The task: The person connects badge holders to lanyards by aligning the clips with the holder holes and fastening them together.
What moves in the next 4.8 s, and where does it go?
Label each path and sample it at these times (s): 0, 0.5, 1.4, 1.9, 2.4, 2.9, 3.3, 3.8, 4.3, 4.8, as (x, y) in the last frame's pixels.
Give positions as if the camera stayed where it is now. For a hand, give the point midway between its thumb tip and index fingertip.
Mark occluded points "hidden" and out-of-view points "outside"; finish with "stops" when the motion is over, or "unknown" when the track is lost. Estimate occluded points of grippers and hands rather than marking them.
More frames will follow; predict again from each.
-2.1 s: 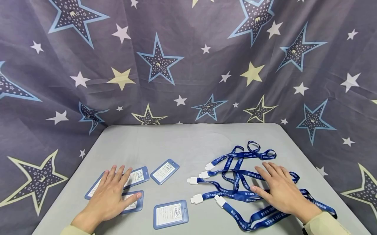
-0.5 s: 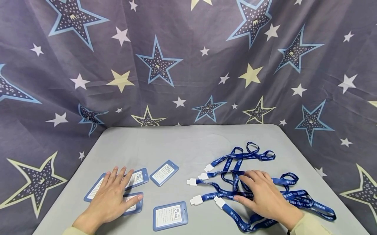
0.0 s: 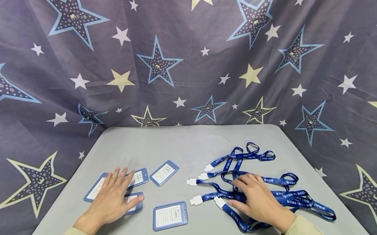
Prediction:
blue lanyard with white clip: (254, 225) (254, 225) (277, 213) (275, 213) (274, 213) (274, 214) (276, 216) (277, 216) stops
left hand: (134, 183) (137, 183) (140, 185) (140, 186) (144, 188) (148, 191) (153, 195) (159, 202) (165, 209) (166, 213)
right hand: (225, 191) (220, 201) (216, 206) (216, 205) (216, 206) (213, 205) stops

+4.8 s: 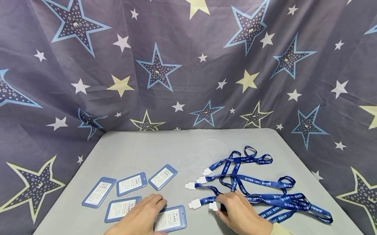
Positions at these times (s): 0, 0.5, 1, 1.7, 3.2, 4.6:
left hand: (165, 216) (163, 219) (163, 219) (164, 224) (166, 217) (170, 216)
right hand: (211, 208) (211, 209) (211, 209) (211, 210) (208, 211) (204, 211)

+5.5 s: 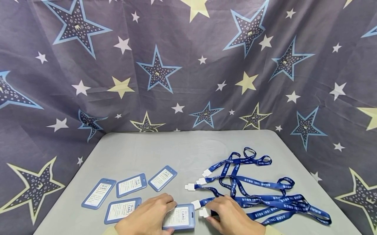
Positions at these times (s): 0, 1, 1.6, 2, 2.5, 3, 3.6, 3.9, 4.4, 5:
left hand: (172, 217) (174, 218) (175, 218) (176, 218) (175, 219) (175, 219) (177, 219) (178, 219) (179, 221) (178, 225)
right hand: (200, 213) (199, 215) (198, 216) (198, 216) (197, 217) (198, 216) (197, 216) (198, 216) (198, 219) (195, 220)

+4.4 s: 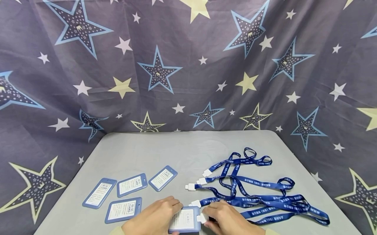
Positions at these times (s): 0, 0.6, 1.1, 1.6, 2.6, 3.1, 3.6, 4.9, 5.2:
blue badge holder with white card: (183, 220) (178, 222) (173, 224) (169, 222) stops
left hand: (180, 221) (178, 224) (172, 225) (167, 225) (166, 217) (168, 214) (170, 210) (170, 209) (166, 209)
right hand: (198, 219) (196, 220) (197, 213) (198, 210) (201, 209) (200, 208) (201, 207) (194, 201) (192, 201)

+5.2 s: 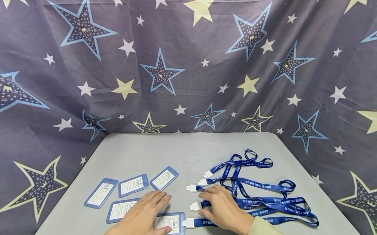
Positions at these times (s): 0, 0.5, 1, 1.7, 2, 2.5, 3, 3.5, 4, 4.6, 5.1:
left hand: (168, 210) (165, 210) (164, 210) (166, 213) (166, 213) (162, 213) (159, 213) (152, 210) (142, 208) (133, 208) (127, 209)

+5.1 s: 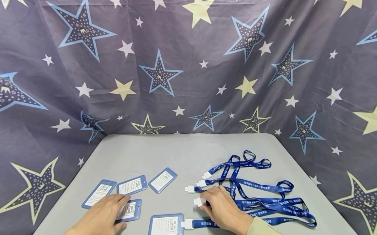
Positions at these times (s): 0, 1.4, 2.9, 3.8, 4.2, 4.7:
blue badge holder with white card: (127, 211) (128, 214) (141, 214) (154, 214) (155, 216) (158, 218)
left hand: (125, 211) (122, 216) (138, 212) (150, 210) (153, 209) (157, 208)

